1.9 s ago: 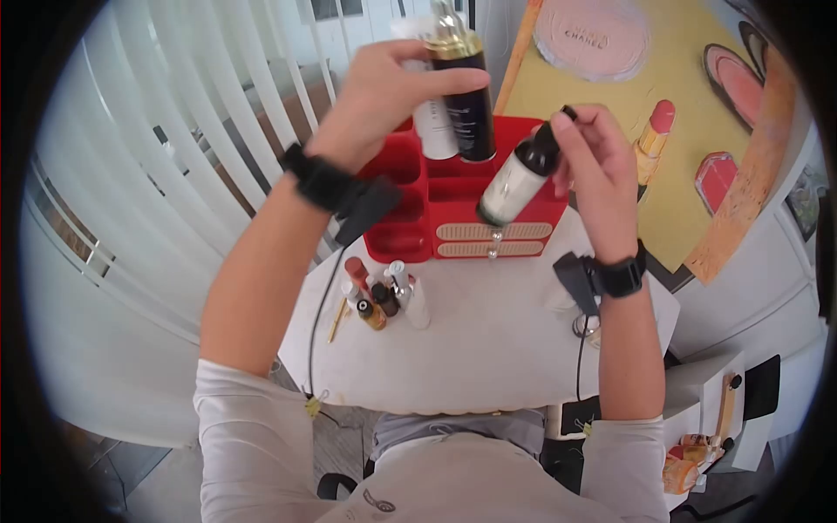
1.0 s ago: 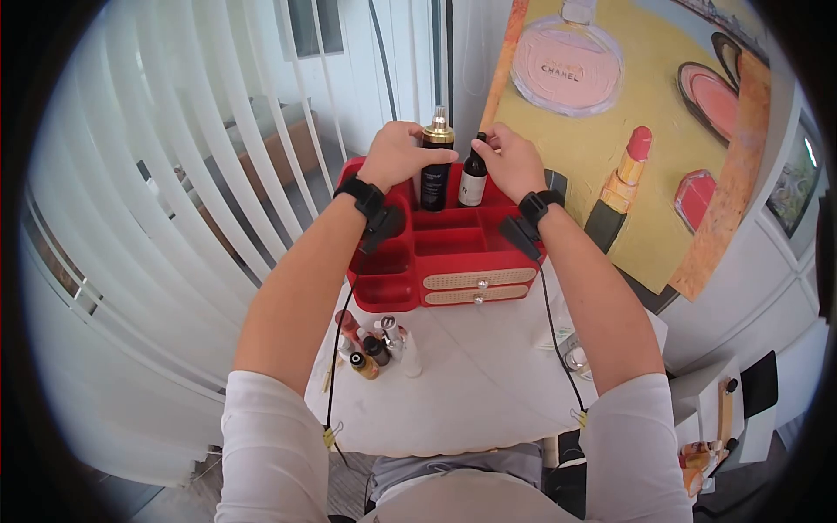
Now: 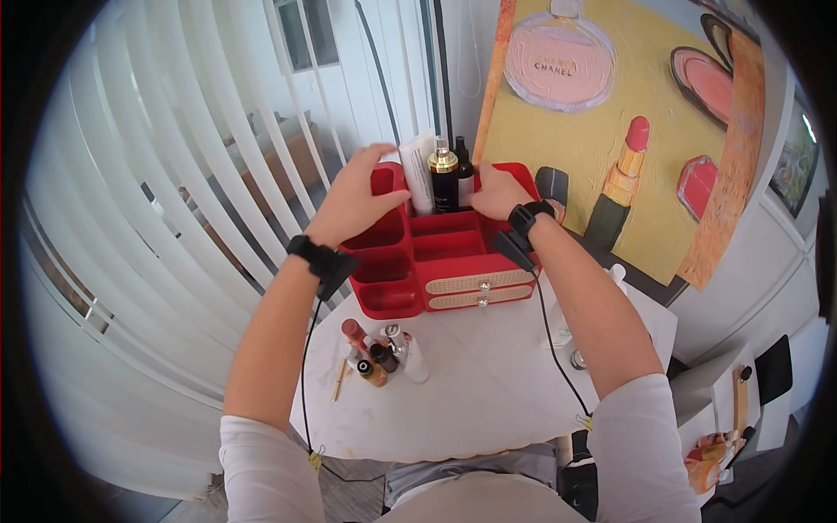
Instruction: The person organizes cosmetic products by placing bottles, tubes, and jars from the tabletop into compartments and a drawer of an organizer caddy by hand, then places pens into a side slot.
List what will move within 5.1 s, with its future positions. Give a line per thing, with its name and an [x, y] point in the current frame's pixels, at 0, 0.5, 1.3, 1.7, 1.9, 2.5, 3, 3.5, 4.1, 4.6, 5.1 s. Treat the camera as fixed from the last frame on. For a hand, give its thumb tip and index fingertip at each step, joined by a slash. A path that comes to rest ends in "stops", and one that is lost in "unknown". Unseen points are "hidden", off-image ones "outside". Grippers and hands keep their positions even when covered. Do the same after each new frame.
silver pump bottle: [396, 341] [396, 341] [396, 341] [421, 337] [477, 227] [491, 167] [491, 184] stops
small white tube: [415, 360] [415, 360] [412, 351] [475, 344] [551, 238] [504, 164] stops
small white bottle: [352, 354] [352, 354] [352, 354] [352, 354] [352, 354] [352, 354] [352, 354] [352, 354] [376, 376] [430, 193] [421, 184]
amber oil bottle with black cap: [371, 373] [371, 373] [371, 373] [371, 373] [371, 373] [371, 373] [371, 373] [371, 373] [393, 397] [453, 211] [444, 198]
brown bottle with black cap: [385, 357] [385, 357] [385, 357] [385, 357] [385, 357] [385, 357] [385, 357] [385, 357] [412, 387] [482, 202] [470, 203]
left hand: [406, 196]/[394, 143] [385, 224]/[391, 181] [387, 359]/[385, 321] [414, 337]/[418, 320] [443, 217]/[447, 196] [491, 157]/[495, 138] [478, 172]/[499, 147] [339, 370]/[332, 349] [406, 416]/[396, 388] [464, 235]/[443, 199] [455, 215]/[430, 195]
right hand: [470, 195]/[479, 179] [470, 209]/[475, 185] [413, 374]/[414, 322] [472, 375]/[486, 344] [536, 264]/[546, 222] [497, 178]/[502, 161] [492, 188]/[493, 177] [420, 331]/[410, 305] [408, 407]/[400, 379] [474, 222]/[476, 195] [460, 221]/[468, 197]

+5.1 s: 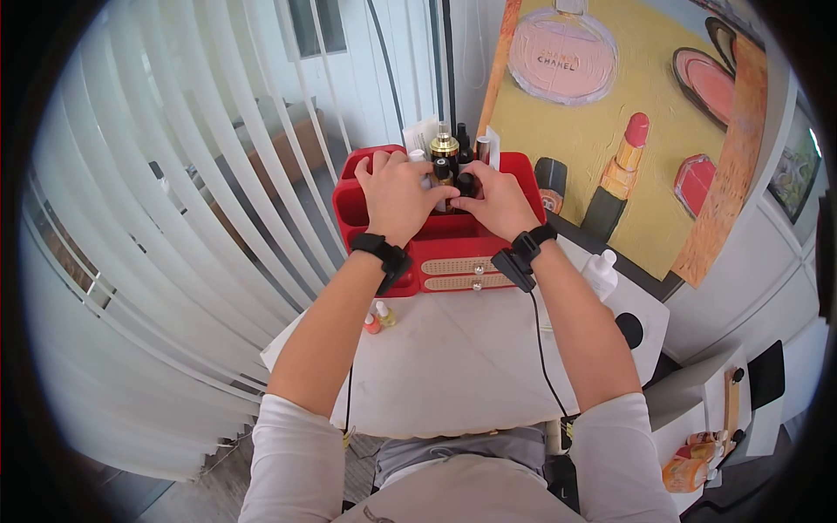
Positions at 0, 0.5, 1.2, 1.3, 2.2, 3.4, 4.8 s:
small white bottle: [420, 165] [420, 186] stops
coral pink bottle: hidden hidden [376, 317] [385, 324] [426, 205] [423, 218] [423, 218]
pink nail polish with white cap: [371, 323] [371, 323] [373, 331] [384, 340] [447, 217] stops
yellow nail polish with white cap: [386, 315] [386, 315] [391, 330] [402, 340] [470, 221] stops
red drawer with woven front: [472, 281] [472, 281] [472, 281] [472, 281] [472, 281] [472, 281] [472, 315]
white bottle with green print: [556, 304] [556, 304] [556, 304] [556, 304] [556, 304] [556, 304] [521, 306]
left hand: [451, 195]/[428, 175] [434, 208]/[424, 187] [381, 342]/[376, 302] [391, 349]/[385, 310] [436, 218]/[432, 199] [420, 253]/[397, 215] [477, 333]/[487, 314]
right hand: [456, 201]/[464, 179] [463, 203]/[471, 176] [381, 347]/[392, 332] [390, 355]/[402, 339] [449, 236]/[455, 214] [521, 246]/[529, 189] [512, 339]/[528, 291]

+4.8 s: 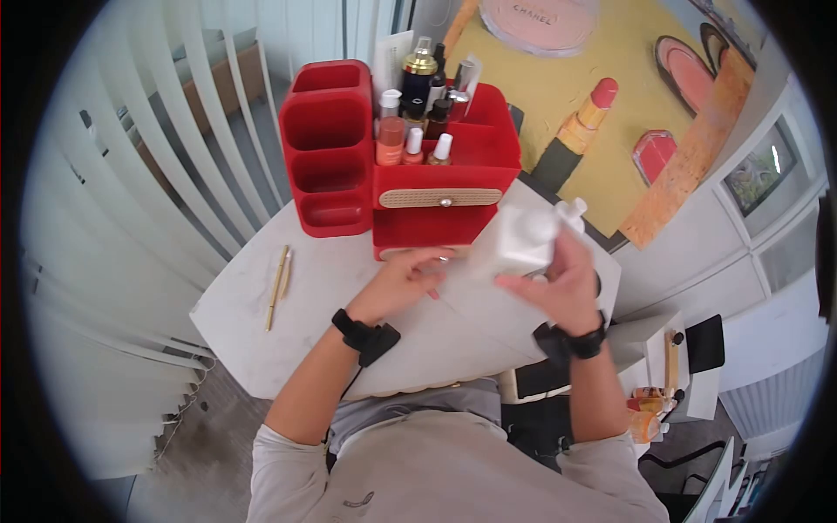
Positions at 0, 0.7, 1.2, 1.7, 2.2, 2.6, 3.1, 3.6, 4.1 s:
red drawer with woven front: [432, 255] [435, 268] [438, 222] stops
white bottle with green print: [517, 243] [417, 249] hidden hidden hidden hidden hidden hidden hidden
large white lotion bottle: [568, 217] [568, 217] [568, 217] [562, 224] [569, 108] [507, 112] [462, 257] [365, 251] [347, 256]
clear rectangular bottle: [565, 295] [565, 295] [565, 295] [565, 295] [565, 295] [565, 295] [565, 295] [565, 295] [583, 276]
left hand: [439, 275]/[449, 254] [431, 301]/[456, 265] [438, 247]/[448, 224] [425, 247]/[430, 241] [418, 236]/[424, 235] [419, 234]/[425, 232] [457, 291]/[461, 240] [373, 272]/[362, 241] [357, 278]/[344, 245]
right hand: [495, 281]/[513, 229] [445, 249]/[431, 229] [549, 307]/[550, 290] [562, 234]/[566, 200] [590, 118]/[599, 73] [522, 118]/[520, 77] [478, 276]/[473, 229] [589, 289]/[597, 257] [599, 283]/[604, 258]

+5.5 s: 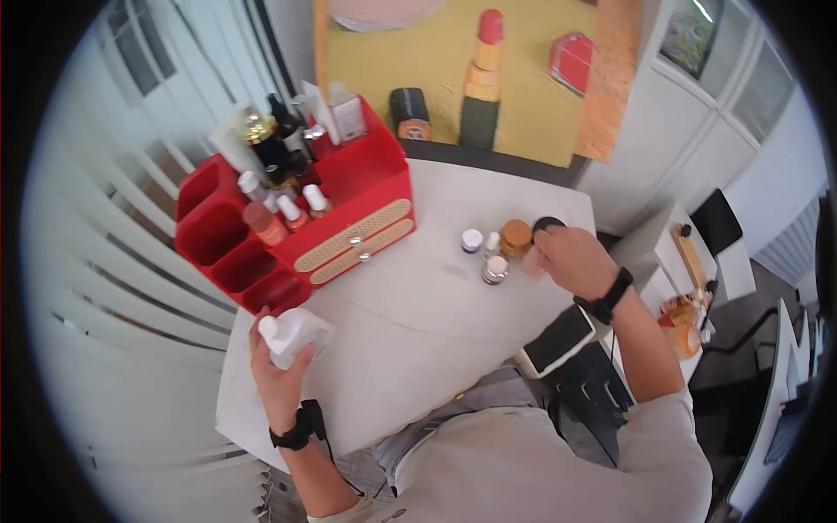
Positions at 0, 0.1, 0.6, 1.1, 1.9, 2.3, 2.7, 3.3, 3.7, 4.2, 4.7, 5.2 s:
small pink perfume bottle: [536, 261] [539, 264] [359, 112] [365, 119] stops
dark jar with silver lid: [494, 269] [494, 269] [494, 269] [494, 269] [424, 255] [340, 130] [341, 134] stops
orange jar: [515, 238] [515, 238] [515, 238] [515, 238] [515, 238] [515, 238] [515, 238] [512, 239] [501, 160] [366, 153] stops
small blue jar with white lid: [471, 241] [471, 241] [471, 241] [471, 241] [471, 241] [471, 241] [471, 241] [471, 241] [471, 241] [471, 241] [470, 241] [374, 253]
small clear bottle with white cap: [492, 245] [492, 245] [492, 245] [492, 245] [492, 245] [492, 245] [492, 245] [492, 245] [492, 245] [492, 245] [457, 241] [404, 237]
right hand: [541, 260]/[545, 248] [540, 259]/[540, 251] [350, 91]/[364, 86] [378, 115]/[404, 98] [441, 266]/[427, 243] [352, 136]/[341, 115] [353, 143]/[343, 130] [507, 239]/[499, 207] [507, 181]/[504, 142] [372, 171]/[358, 136] [468, 245]/[482, 221] [381, 272]/[372, 233]

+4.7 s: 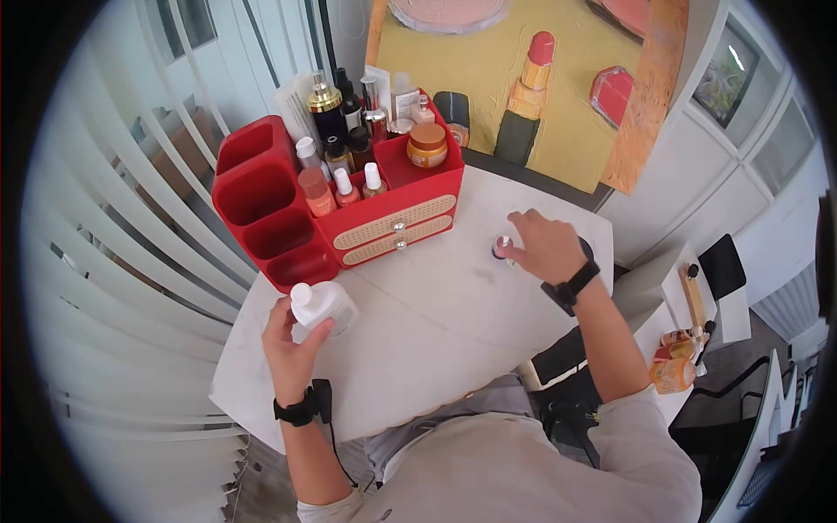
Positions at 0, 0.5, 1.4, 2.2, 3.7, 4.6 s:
large white lotion bottle: [323, 310] [325, 309] [325, 308] [324, 308] [411, 141] [410, 139]
small blue jar with white lid: [502, 247] [424, 239] [389, 157] [391, 164] hidden hidden
small clear bottle with white cap: [496, 243] [457, 228] hidden [447, 157] stops
round jar with black lid: [583, 250] [583, 250] hidden hidden [571, 255] [487, 304]
red drawer with woven front: [396, 221] [396, 221] [396, 221] [396, 221] [396, 221] [407, 247]
left hand: [330, 326]/[306, 297] [330, 324]/[306, 295] [332, 325]/[310, 297] [333, 324]/[308, 294] [401, 151]/[412, 109] [402, 289]/[411, 247]
right hand: [502, 249]/[518, 229] [431, 258]/[428, 219] [398, 162]/[393, 142] [457, 150]/[458, 133] [562, 267]/[578, 231] [484, 335]/[485, 278]

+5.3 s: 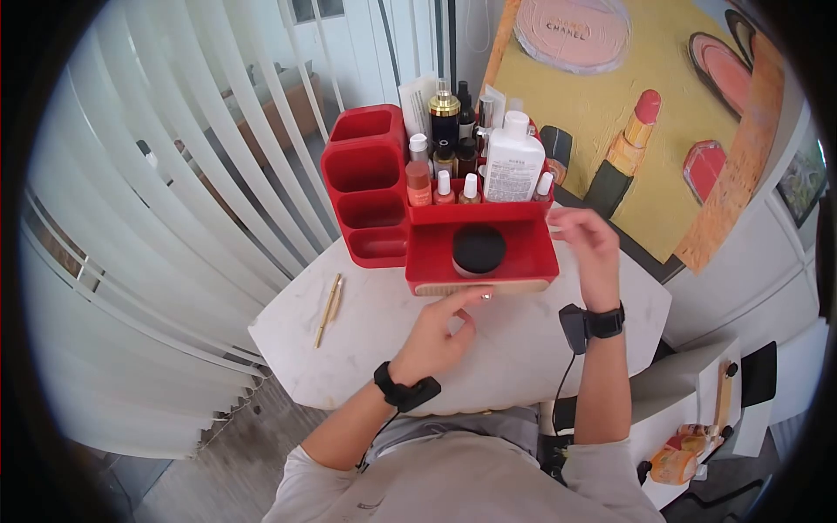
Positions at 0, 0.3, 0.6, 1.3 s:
red drawer with woven front: [483, 288] [479, 242] [478, 234] [478, 234]
pair of gold pens: [330, 309] [330, 309] [330, 309] [355, 288]
left hand: [465, 327]/[488, 292] [475, 272]/[487, 238] [464, 289]/[471, 278] [357, 304]/[350, 300]
right hand: [559, 226]/[557, 220] [561, 234]/[555, 232] [543, 246]/[545, 239] [542, 250]/[544, 239]

